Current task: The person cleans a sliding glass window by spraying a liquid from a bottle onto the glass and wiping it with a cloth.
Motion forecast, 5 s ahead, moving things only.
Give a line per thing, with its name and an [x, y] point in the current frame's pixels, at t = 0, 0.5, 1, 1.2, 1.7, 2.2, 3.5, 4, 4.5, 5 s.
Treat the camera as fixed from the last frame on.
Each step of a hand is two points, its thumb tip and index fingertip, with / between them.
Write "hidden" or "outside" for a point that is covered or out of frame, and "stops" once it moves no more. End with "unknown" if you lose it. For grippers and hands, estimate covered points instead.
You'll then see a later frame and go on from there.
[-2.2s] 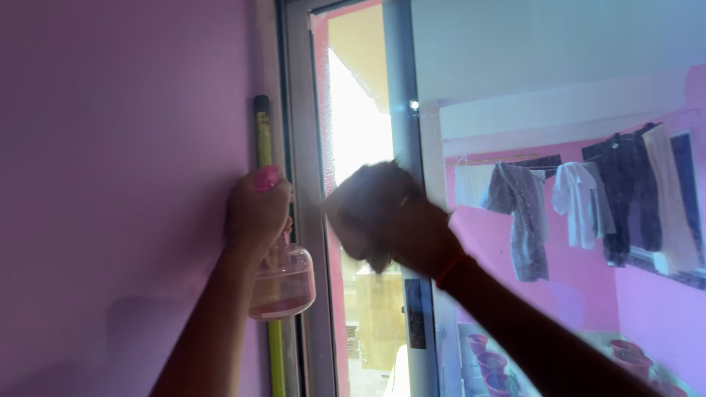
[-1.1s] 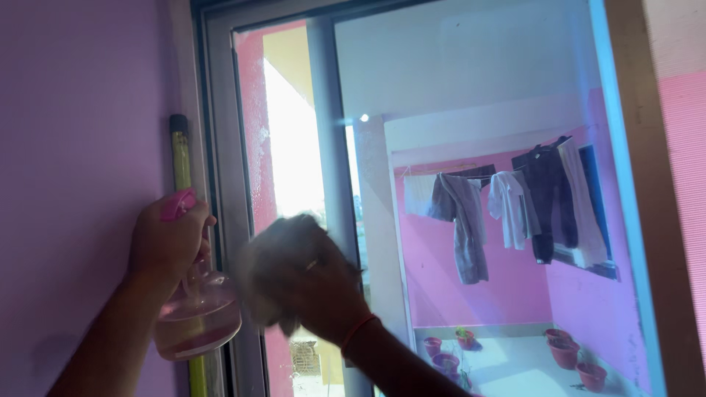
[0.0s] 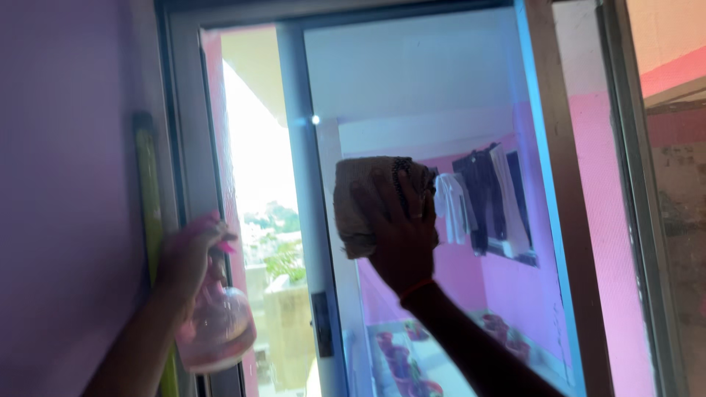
clear spray bottle with pink trigger: [212, 302] [214, 310] [222, 307] [225, 311] [227, 316] [227, 318] [243, 338] [271, 323] [352, 295] [380, 306]
grey-brown cleaning cloth: [377, 203] [355, 219] [309, 323] [360, 236] [302, 272] [274, 226] [378, 165] [357, 222] [492, 249] [500, 269]
left hand: [220, 231]/[224, 220] [226, 239]/[227, 222] [231, 237]/[234, 223] [231, 239]/[232, 224] [235, 242]/[235, 226] [227, 240]/[233, 224] [253, 266]/[246, 251] [288, 267]/[277, 240] [367, 218]/[368, 201] [393, 228]/[389, 233]
right hand: [356, 229]/[358, 189] [339, 245]/[325, 218] [311, 326]/[289, 315] [352, 258]/[345, 225] [311, 280]/[280, 269] [267, 237]/[238, 209] [359, 185]/[348, 145] [357, 242]/[324, 220] [469, 273]/[469, 228] [490, 293]/[472, 252]

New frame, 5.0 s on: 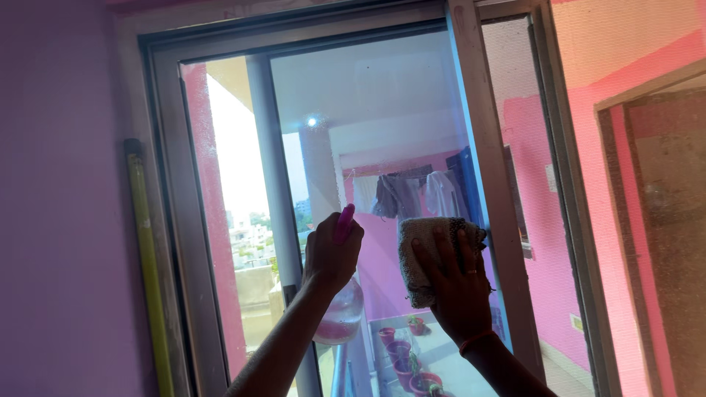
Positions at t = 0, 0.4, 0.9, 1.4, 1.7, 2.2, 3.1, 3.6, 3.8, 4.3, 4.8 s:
clear spray bottle with pink trigger: [342, 289] [287, 288] [211, 285] [218, 278] [222, 284] stops
grey-brown cleaning cloth: [439, 257] [446, 239] [343, 272] [381, 202] [320, 260] [346, 237] [308, 230] [307, 251] [308, 204] [311, 275] [374, 217]
left hand: [352, 228]/[351, 231] [299, 221]/[298, 204] [269, 238]/[242, 226] [272, 232]/[233, 226] [275, 235]/[235, 230] [275, 235]/[236, 230] [274, 235]/[235, 229] [274, 238]/[234, 230] [275, 237]/[234, 229] [275, 237]/[232, 230] [280, 235]/[237, 225]
right hand: [434, 277]/[415, 244] [426, 259]/[424, 222] [339, 287]/[317, 261] [369, 222]/[360, 190] [320, 269]/[302, 250] [347, 248]/[327, 221] [308, 240]/[278, 230] [309, 267]/[279, 254] [308, 224]/[277, 210] [310, 282]/[285, 271] [371, 240]/[347, 213]

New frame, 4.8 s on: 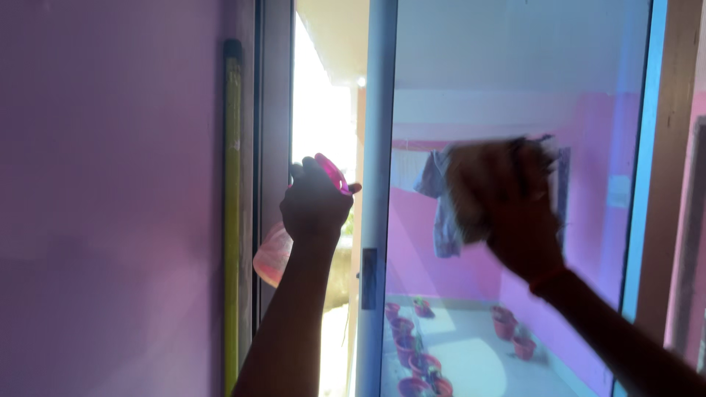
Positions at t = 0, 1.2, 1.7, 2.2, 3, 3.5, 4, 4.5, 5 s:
clear spray bottle with pink trigger: [287, 236] [296, 237] [294, 235] [285, 238] [280, 248] [295, 247] [293, 250] stops
grey-brown cleaning cloth: [496, 185] [384, 289] [355, 337] [420, 241] [424, 307] [579, 255] [605, 194] [600, 177] [609, 149]
left hand: [361, 189]/[311, 167] [363, 190]/[315, 171] [366, 187]/[312, 165] [360, 190]/[310, 170] [361, 196]/[311, 177] [368, 194]/[321, 177] [370, 196]/[321, 181] [363, 192]/[315, 176] [367, 197]/[314, 184]
right hand: [480, 214]/[463, 174] [361, 294]/[368, 256] [325, 352]/[315, 334] [398, 266]/[393, 235] [429, 325]/[413, 292] [546, 279]/[578, 239] [575, 224]/[596, 173] [583, 198]/[593, 144] [592, 167]/[602, 114]

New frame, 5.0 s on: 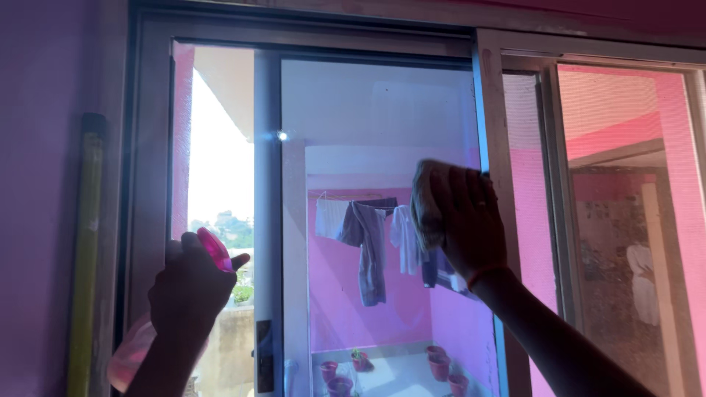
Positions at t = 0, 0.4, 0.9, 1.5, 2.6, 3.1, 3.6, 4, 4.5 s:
clear spray bottle with pink trigger: [157, 326] [152, 326] [157, 330] [155, 326] [183, 312] [188, 315] [158, 235] [136, 229] [150, 217]
grey-brown cleaning cloth: [448, 203] [431, 241] [369, 198] [348, 171] [210, 139] [218, 119] [228, 161] [203, 132] [282, 109]
left hand: [249, 258]/[193, 248] [243, 256]/[191, 248] [241, 260]/[185, 251] [239, 257]/[187, 247] [248, 264]/[196, 254] [231, 261]/[195, 251] [166, 161]/[164, 159] [156, 155]/[156, 151] [160, 140]/[167, 133]
right hand: [441, 218]/[437, 176] [426, 246]/[418, 208] [360, 211]/[360, 175] [340, 184]/[334, 145] [198, 158]/[162, 114] [213, 150]/[172, 99] [210, 170]/[177, 132] [178, 149]/[159, 99] [263, 115]/[264, 75]

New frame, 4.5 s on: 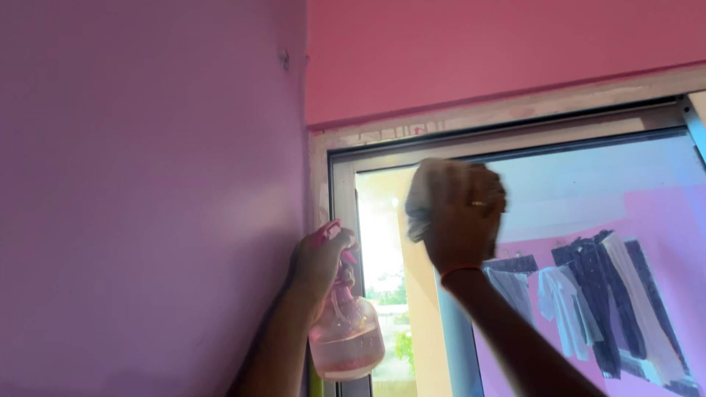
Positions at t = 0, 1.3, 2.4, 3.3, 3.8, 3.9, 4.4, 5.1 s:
clear spray bottle with pink trigger: [342, 311] [319, 256] [336, 277] [327, 276] [334, 276] [335, 279] [337, 257] [355, 276]
grey-brown cleaning cloth: [452, 201] [463, 215] [382, 184] [377, 174] [418, 181] [379, 193] [513, 167] [552, 163]
left hand: [351, 240]/[352, 232] [337, 178]/[333, 209] [335, 190]/[337, 216] [323, 185]/[331, 216] [327, 196]/[331, 219] [327, 191]/[330, 216] [333, 189]/[333, 193] [368, 193]/[355, 188]
right hand: [432, 207]/[436, 172] [440, 226]/[435, 192] [352, 198]/[343, 171] [354, 195]/[343, 166] [394, 181]/[405, 150] [372, 194]/[372, 166] [474, 175]/[482, 139] [518, 171]/[530, 130]

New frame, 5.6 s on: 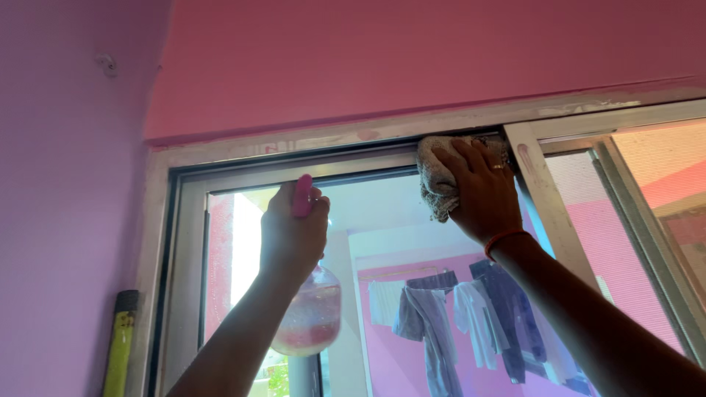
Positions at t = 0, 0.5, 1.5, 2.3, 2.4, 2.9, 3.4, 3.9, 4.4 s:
clear spray bottle with pink trigger: [306, 280] [358, 305] [408, 320] [368, 341] [360, 344] [317, 361] [286, 385] outside outside
grey-brown cleaning cloth: [459, 174] [473, 186] [486, 218] [476, 202] [444, 229] [406, 213] [378, 208] [328, 206] [268, 216]
left hand: [323, 196]/[311, 190] [358, 227]/[344, 210] [399, 239]/[386, 226] [365, 267]/[357, 253] [353, 269]/[348, 257] [314, 280]/[315, 292] [291, 293]/[292, 300] [278, 317]/[272, 296] [264, 328]/[265, 315]
right hand: [440, 191]/[438, 150] [456, 206]/[451, 162] [476, 229]/[460, 187] [454, 218]/[440, 177] [429, 246]/[409, 212] [386, 224]/[374, 193] [350, 224]/[338, 197] [305, 233]/[286, 208] [249, 242]/[228, 220]

